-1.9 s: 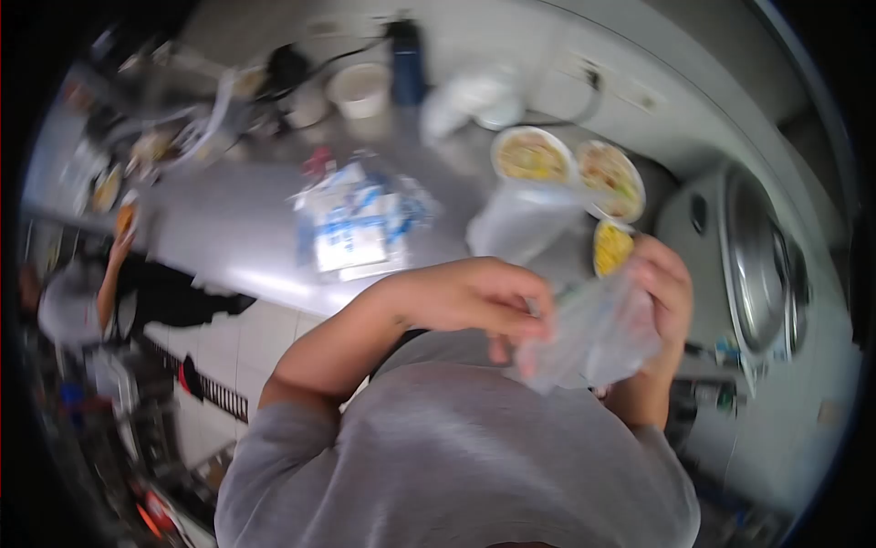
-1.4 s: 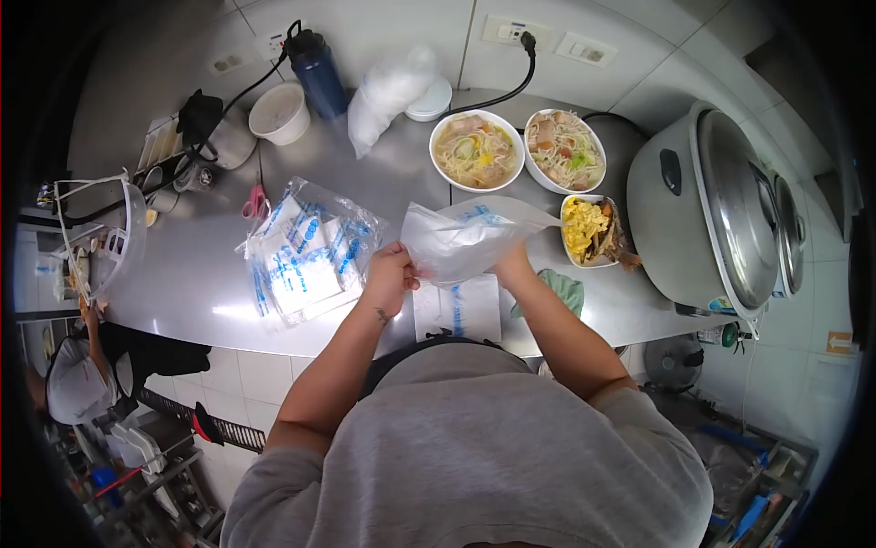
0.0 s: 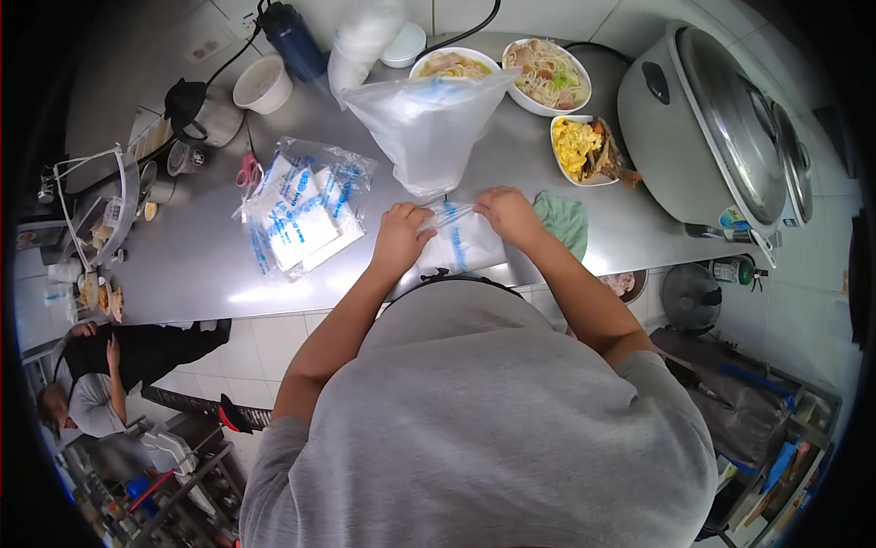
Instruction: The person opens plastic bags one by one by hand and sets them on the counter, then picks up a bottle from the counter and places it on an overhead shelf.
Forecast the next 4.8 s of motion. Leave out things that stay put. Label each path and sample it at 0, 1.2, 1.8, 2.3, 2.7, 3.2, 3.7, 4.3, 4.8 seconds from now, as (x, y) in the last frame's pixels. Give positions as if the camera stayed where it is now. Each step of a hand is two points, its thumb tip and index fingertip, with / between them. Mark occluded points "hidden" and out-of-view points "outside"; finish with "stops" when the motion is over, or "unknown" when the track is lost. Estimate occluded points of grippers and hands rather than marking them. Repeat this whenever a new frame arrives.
clear plastic bag: (456, 233) (468, 230) (439, 157) (434, 131) (428, 139) (437, 125) (437, 125) (437, 125) hidden
clear plastic bag: hidden hidden hidden hidden hidden (493, 377) (500, 376) (524, 393) (429, 138)
left hand: (432, 236)/(431, 214) (421, 228)/(409, 190) (374, 121)/(381, 113) (398, 149)/(392, 154) (412, 148)/(378, 113) (490, 268)/(491, 220) (431, 240)/(415, 180) (375, 198)/(407, 217) (397, 158)/(404, 152)
right hand: (477, 211)/(481, 206) (534, 201)/(529, 185) (470, 96)/(466, 91) (459, 151)/(458, 150) (487, 148)/(501, 104) (484, 251)/(477, 213) (515, 221)/(509, 186) (559, 239)/(548, 240) (456, 131)/(447, 141)

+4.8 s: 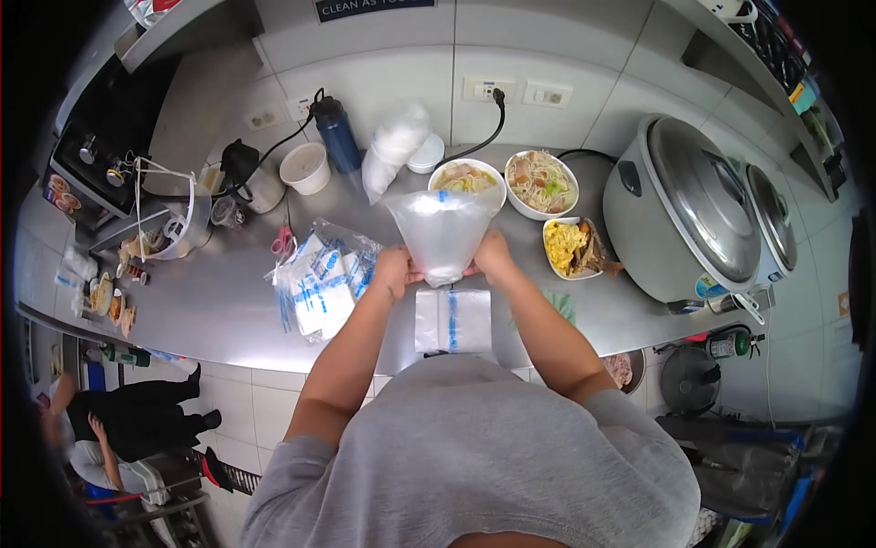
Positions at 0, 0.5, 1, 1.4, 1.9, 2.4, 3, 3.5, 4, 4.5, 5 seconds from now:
clear plastic bag: (453, 321) (450, 312) (452, 305) (452, 315) (459, 291) (440, 228) (448, 214) (448, 214) hidden hidden hidden
clear plastic bag: hidden hidden hidden hidden hidden hidden (498, 251) (569, 290) (566, 207) (446, 209) (439, 208)
left hand: (415, 250)/(420, 246) (421, 286)/(417, 280) (426, 305)/(421, 302) (428, 311)/(423, 309) (400, 253)/(412, 265) (416, 248)/(414, 250) (434, 310)/(435, 283) (430, 311)/(426, 299) (395, 186)/(412, 191) (420, 240)/(417, 238) (422, 300)/(420, 297)
right hand: (463, 231)/(455, 239) (470, 286)/(476, 279) (471, 299)/(475, 299) (482, 312)/(485, 308) (520, 274)/(510, 281) (463, 240)/(461, 246) (449, 313)/(450, 285) (476, 309)/(481, 306) (530, 177)/(517, 177) (466, 227)/(469, 230) (470, 299)/(474, 295)

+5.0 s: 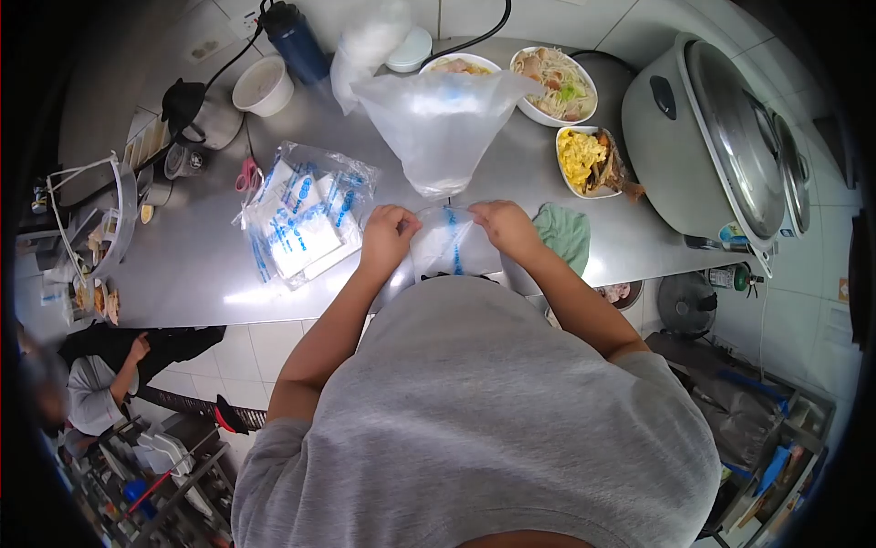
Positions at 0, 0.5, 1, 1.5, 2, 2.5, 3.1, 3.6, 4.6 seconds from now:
clear plastic bag: (453, 241) (447, 249) (475, 269) (437, 123) stops
clear plastic bag: hidden hidden hidden hidden (451, 246) (447, 265) (456, 280) (471, 311) (581, 342)
left hand: (417, 226)/(413, 222) (413, 246)/(411, 234) (375, 157)/(389, 173) (406, 153)/(404, 161) (435, 242)/(430, 212) (426, 230)/(427, 225) (403, 293)/(423, 274) (428, 257)/(425, 257) (410, 194)/(424, 217)
right hand: (474, 221)/(477, 217) (487, 257)/(487, 250) (534, 199)/(516, 203) (462, 138)/(465, 145) (471, 234)/(473, 212) (461, 230)/(464, 215) (479, 290)/(471, 267) (467, 269)/(476, 245) (575, 203)/(565, 208)

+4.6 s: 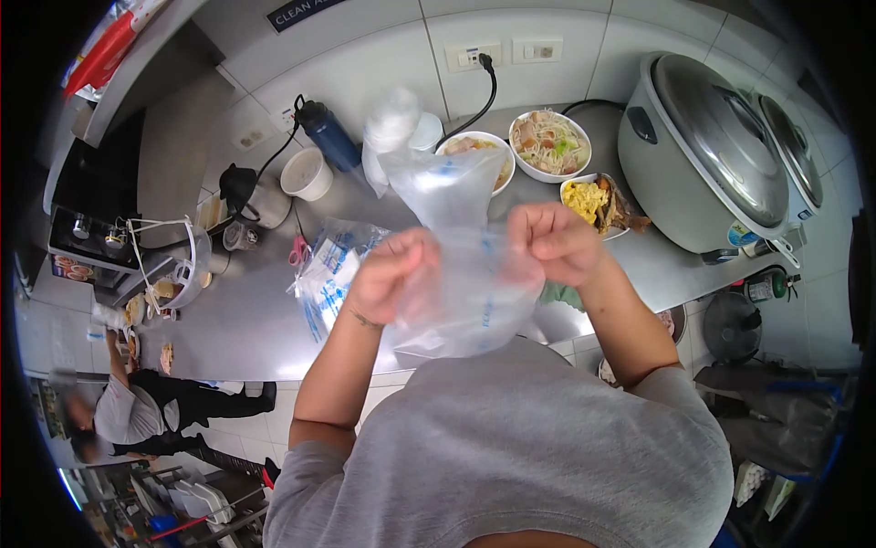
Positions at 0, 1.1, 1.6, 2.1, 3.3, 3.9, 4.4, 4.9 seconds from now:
clear plastic bag: (468, 290) (437, 200) (430, 199) (425, 201) (425, 201) (425, 201) hidden hidden
clear plastic bag: hidden (462, 310) (462, 310) (462, 310) (468, 313) (442, 310) (428, 199) (433, 202)
left hand: (412, 247)/(425, 264) (460, 258)/(438, 218) (456, 252)/(422, 212) (440, 342)/(445, 319) (439, 320)/(436, 296) (359, 257)/(384, 269) (403, 214)/(413, 211) (440, 235)/(433, 223)
right hand: (530, 234)/(524, 239) (463, 206)/(460, 209) (471, 236)/(469, 239) (543, 292)/(545, 282) (497, 320)/(491, 301) (484, 293)/(483, 301) (462, 182)/(449, 182) (460, 216)/(460, 198)

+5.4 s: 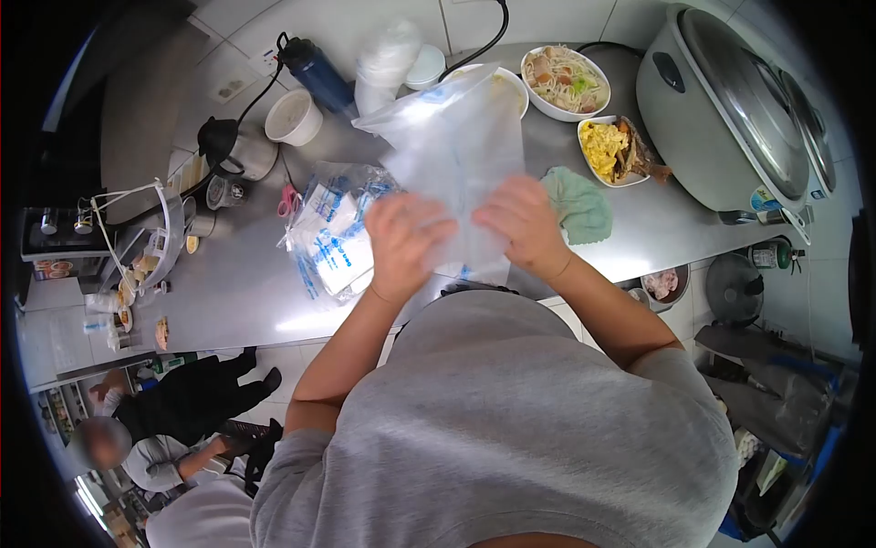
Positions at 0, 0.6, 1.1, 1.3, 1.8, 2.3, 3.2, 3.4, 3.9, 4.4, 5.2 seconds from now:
clear plastic bag: (463, 212) (478, 264) (489, 258) (481, 184) (442, 135) (434, 131) (435, 127) (435, 127) (435, 127) (435, 127) hidden
clear plastic bag: hidden hidden hidden hidden (469, 243) (469, 243) (474, 246) (478, 238) (472, 237) (474, 247) (436, 129)
left hand: (440, 232)/(445, 222) (439, 234)/(442, 223) (404, 197)/(422, 213) (381, 101)/(402, 91) (426, 164)/(431, 161) (474, 181)/(457, 152) (456, 242)/(453, 225) (457, 239)/(455, 230) (458, 231)/(453, 226) (446, 226)/(440, 239) (413, 171)/(418, 158)
right hand: (488, 234)/(480, 212) (500, 235)/(496, 231) (548, 173)/(535, 186) (484, 45)/(469, 58) (473, 139)/(465, 143) (476, 137)/(467, 140) (495, 220)/(493, 220) (497, 225)/(495, 223) (492, 236)/(492, 233) (506, 200)/(498, 201) (478, 125)/(469, 121)

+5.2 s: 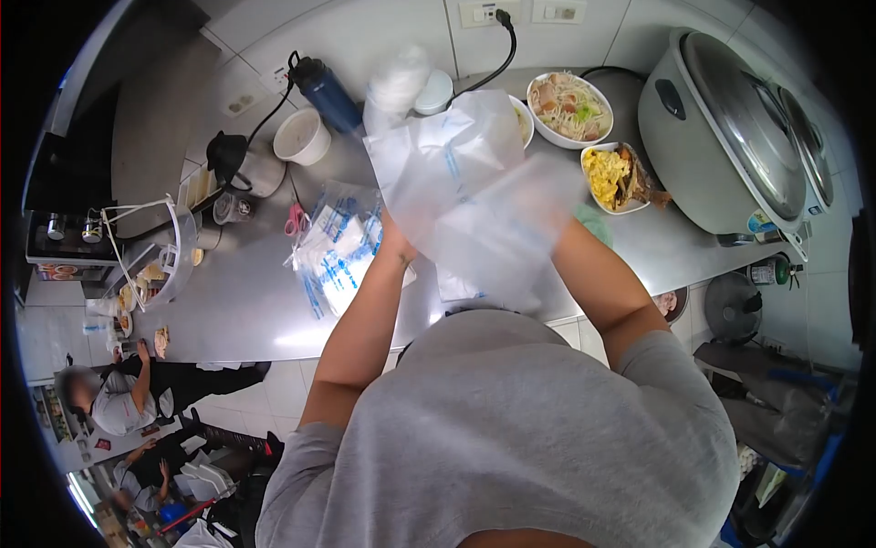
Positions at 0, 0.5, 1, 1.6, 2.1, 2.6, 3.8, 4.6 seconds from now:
clear plastic bag: hidden (479, 259) (474, 295) (474, 277) (494, 277) (445, 157) (448, 145) (448, 145)
left hand: (420, 198)/(425, 185) (451, 226)/(444, 204) (461, 290)/(460, 281) (461, 267)/(455, 259) (414, 226)/(429, 238) (417, 189)/(416, 183) (473, 264)/(474, 242) (444, 218)/(447, 234)
right hand: (486, 155)/(476, 150) (503, 199)/(513, 175) (481, 307)/(479, 280) (495, 256)/(486, 231) (543, 171)/(514, 166) (496, 155)/(491, 155) (498, 256)/(497, 248) (521, 209)/(511, 221)

